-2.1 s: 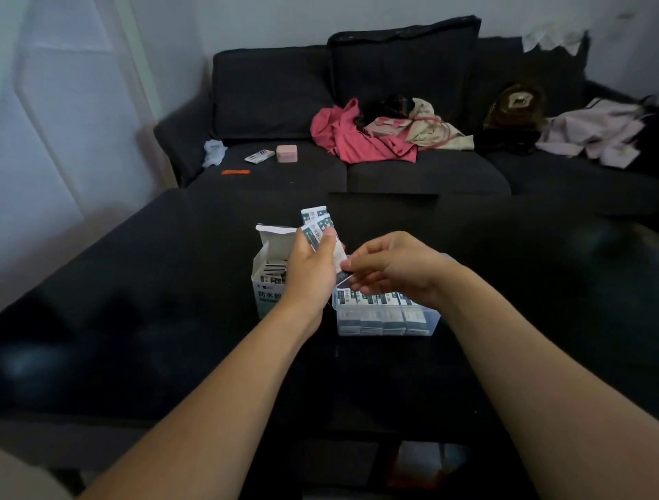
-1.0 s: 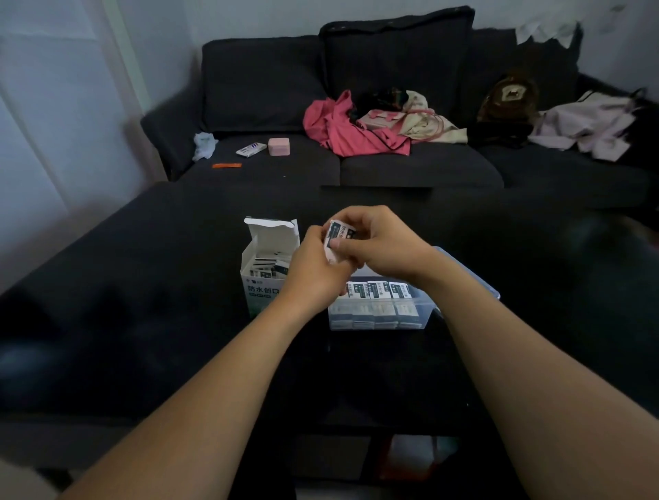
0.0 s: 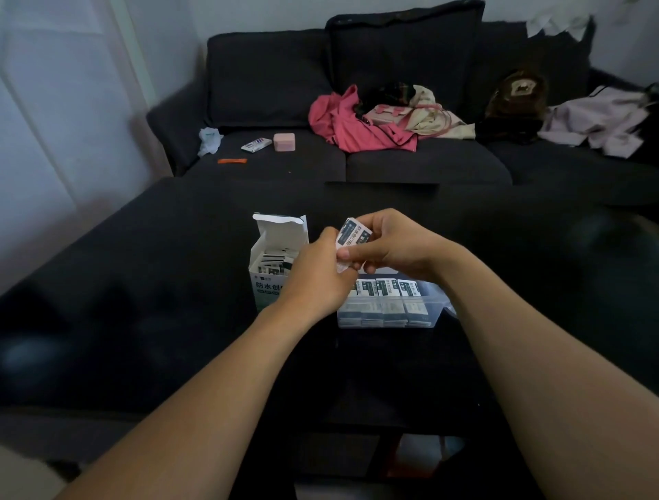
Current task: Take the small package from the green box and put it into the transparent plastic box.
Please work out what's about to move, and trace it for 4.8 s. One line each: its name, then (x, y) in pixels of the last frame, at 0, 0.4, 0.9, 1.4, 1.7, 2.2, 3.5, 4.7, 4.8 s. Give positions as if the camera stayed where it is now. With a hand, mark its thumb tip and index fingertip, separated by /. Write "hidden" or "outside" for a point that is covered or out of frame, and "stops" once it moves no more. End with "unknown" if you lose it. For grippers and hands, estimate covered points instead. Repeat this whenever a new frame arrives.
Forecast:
green and white cardboard box: (273, 268) (273, 268) (273, 268) (273, 268) (273, 268) (273, 268) (273, 282) (282, 268) (282, 268)
bunch of bandage packets: (350, 241) (374, 251) (347, 280) (348, 283) (346, 286) (347, 293) stops
bunch of bandage packets: hidden hidden hidden hidden hidden hidden (283, 252) (319, 204) (312, 211)
left hand: (355, 261)/(346, 247) (340, 265)/(336, 248) (348, 294)/(347, 290) (348, 291)/(348, 276) (345, 286)/(342, 262) (258, 255)/(245, 249) (259, 260)/(262, 270) (307, 192)/(329, 217) (333, 193)/(345, 226)
right hand: (342, 254)/(340, 251) (375, 257)/(375, 255) (350, 292)/(348, 292) (347, 293)/(345, 283) (341, 290)/(348, 278) (274, 242)/(272, 241) (286, 232)/(283, 229) (349, 209)/(353, 211) (342, 215)/(343, 218)

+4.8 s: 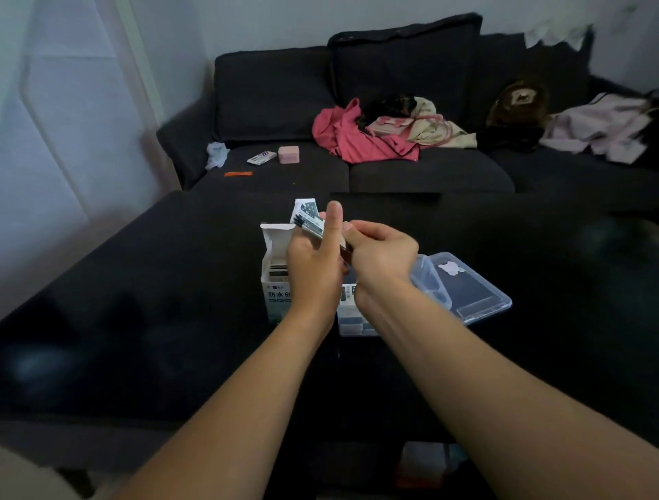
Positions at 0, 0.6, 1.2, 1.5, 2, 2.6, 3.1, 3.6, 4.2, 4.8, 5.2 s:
green and white cardboard box: (276, 278) (276, 278) (276, 278) (276, 278) (276, 278) (276, 278) (276, 278) (276, 278) (287, 289) (290, 291) (294, 291)
bunch of bandage packets: (313, 223) (336, 236) (342, 245) (349, 249) (394, 266) (370, 293) (367, 296) stops
left hand: (332, 206)/(345, 237) (344, 257)/(355, 250) (359, 256)/(347, 243) (362, 267)/(349, 246) (375, 283)/(360, 267) (363, 348)/(353, 307) (365, 348)/(348, 317) (273, 225)/(264, 213) (276, 271)/(273, 283) (279, 273)/(277, 280) (284, 264)/(278, 281)
right hand: (342, 226)/(343, 229) (326, 226)/(326, 222) (345, 242)/(345, 252) (341, 250)/(346, 258) (393, 253)/(393, 262) (371, 300)/(364, 289) (367, 304)/(377, 298) (317, 246)/(317, 245) (305, 259)/(290, 252) (300, 266)/(289, 264) (295, 266)/(292, 261)

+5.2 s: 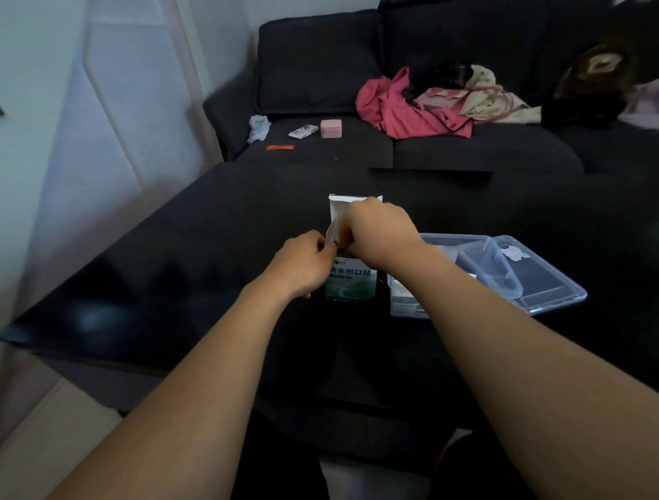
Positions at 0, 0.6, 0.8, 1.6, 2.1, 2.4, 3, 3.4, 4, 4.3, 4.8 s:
green and white cardboard box: (350, 264) (355, 264) (355, 264) (355, 264) (355, 264) (355, 264) (355, 264) (350, 232) (365, 248) stops
bunch of bandage packets: hidden (367, 219) (365, 209) (391, 220) (407, 239) (413, 239) (395, 223) (404, 237) (397, 245) (405, 235) (438, 231)
left hand: (337, 236)/(329, 254) (340, 188)/(332, 225) (365, 204)/(354, 202) (367, 209)/(390, 213) (387, 249)/(397, 253) (394, 244)/(404, 255) (348, 192)/(380, 221) (391, 201)/(417, 241) (420, 249)/(421, 245) (435, 250)/(422, 252) (446, 253)/(442, 248)
right hand: (348, 240)/(344, 234) (365, 196)/(369, 193) (374, 196)/(378, 193) (406, 205)/(401, 209) (409, 224)/(404, 222) (416, 226)/(409, 224) (404, 216)/(399, 212) (406, 222)/(400, 215) (382, 217)/(363, 208) (407, 223)/(379, 219) (432, 232)/(421, 232)

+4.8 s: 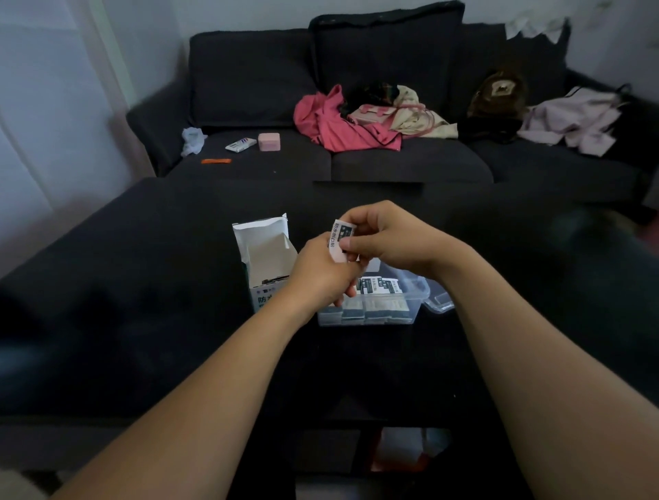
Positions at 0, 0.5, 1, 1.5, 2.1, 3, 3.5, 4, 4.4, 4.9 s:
green and white cardboard box: (269, 270) (269, 270) (269, 270) (269, 270) (269, 270) (263, 281) (263, 281) (259, 257) stops
bunch of bandage packets: (342, 244) (377, 264) (374, 282) (369, 285) stops
bunch of bandage packets: hidden hidden hidden hidden hidden (266, 267) (267, 268) (270, 217) (281, 257) (311, 244)
left hand: (361, 262)/(356, 258) (378, 285)/(357, 259) (366, 324)/(342, 301) (364, 323)/(341, 303) (253, 218)/(243, 212) (255, 264)/(257, 278) (259, 261)/(258, 277) (228, 210)/(239, 224) (283, 229)/(320, 258) (300, 231)/(323, 248)
right hand: (345, 244)/(336, 244) (378, 254)/(375, 262) (374, 280)/(372, 278) (374, 284)/(370, 273) (305, 230)/(298, 228) (281, 251)/(289, 262) (291, 256)/(284, 246) (306, 201)/(308, 204) (298, 232)/(291, 225) (316, 236)/(309, 242)

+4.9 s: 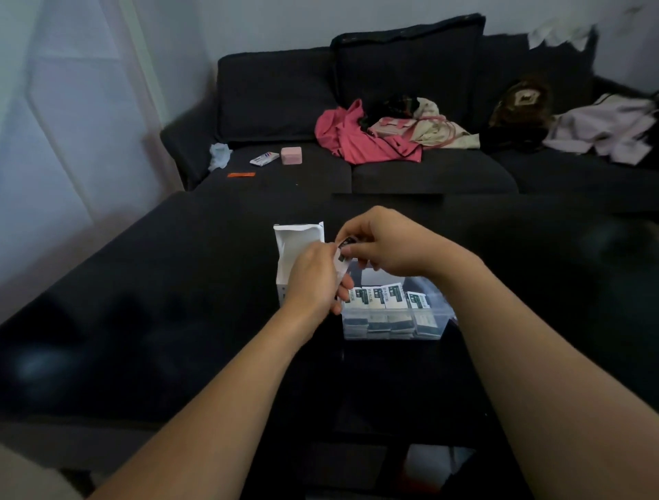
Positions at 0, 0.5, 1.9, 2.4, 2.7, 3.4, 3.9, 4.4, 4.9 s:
green and white cardboard box: (292, 263) (292, 263) (292, 263) (292, 263) (292, 263) (296, 258) (298, 271) (294, 281) (292, 273)
bunch of bandage packets: (343, 259) (435, 281) (414, 299) (418, 305) stops
bunch of bandage packets: hidden hidden hidden hidden hidden hidden (304, 266) (301, 259) (318, 242)
left hand: (328, 245)/(350, 261) (396, 302)/(387, 292) (423, 340)/(404, 319) (390, 276)/(383, 259) (262, 252)/(249, 255) (285, 257)/(282, 284) (286, 262)/(277, 294) (268, 268)/(268, 294) (257, 227)/(257, 247)
right hand: (344, 250)/(337, 256) (433, 270)/(425, 272) (418, 308)/(407, 290) (393, 258)/(395, 245) (301, 266)/(292, 265) (309, 266)/(313, 256) (316, 263)/(312, 255) (322, 237)/(313, 235) (338, 232)/(335, 230)

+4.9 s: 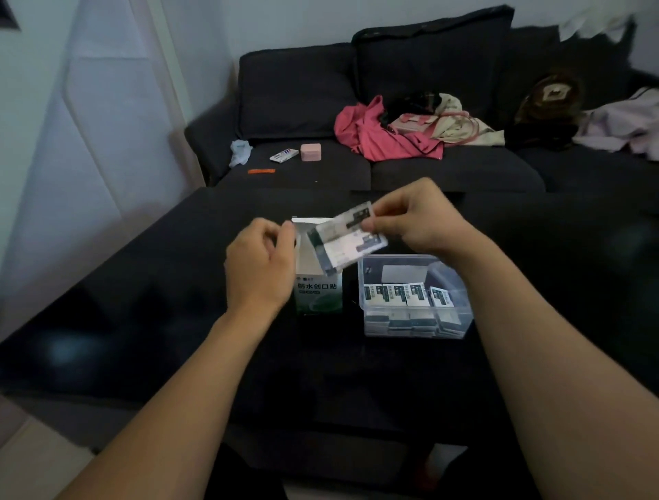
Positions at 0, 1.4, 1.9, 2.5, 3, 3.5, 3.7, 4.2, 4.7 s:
bunch of bandage packets: (346, 238) (379, 268) (382, 270) (404, 249) (419, 255) (456, 285) (451, 293) (442, 298) (449, 300)
left hand: (287, 222)/(286, 242) (362, 251)/(372, 271) (388, 257)/(399, 276) (409, 250)/(409, 260) (437, 262)/(422, 248) (453, 340)/(426, 303) (442, 345)/(423, 315) (440, 344)/(426, 314) (303, 219)/(281, 207)
right hand: (366, 228)/(363, 226) (393, 272)/(384, 247) (383, 256)/(377, 232) (399, 253)/(394, 244) (418, 250)/(406, 254) (450, 275)/(438, 279) (451, 289)/(436, 287) (448, 300)/(424, 278) (369, 231)/(343, 226)

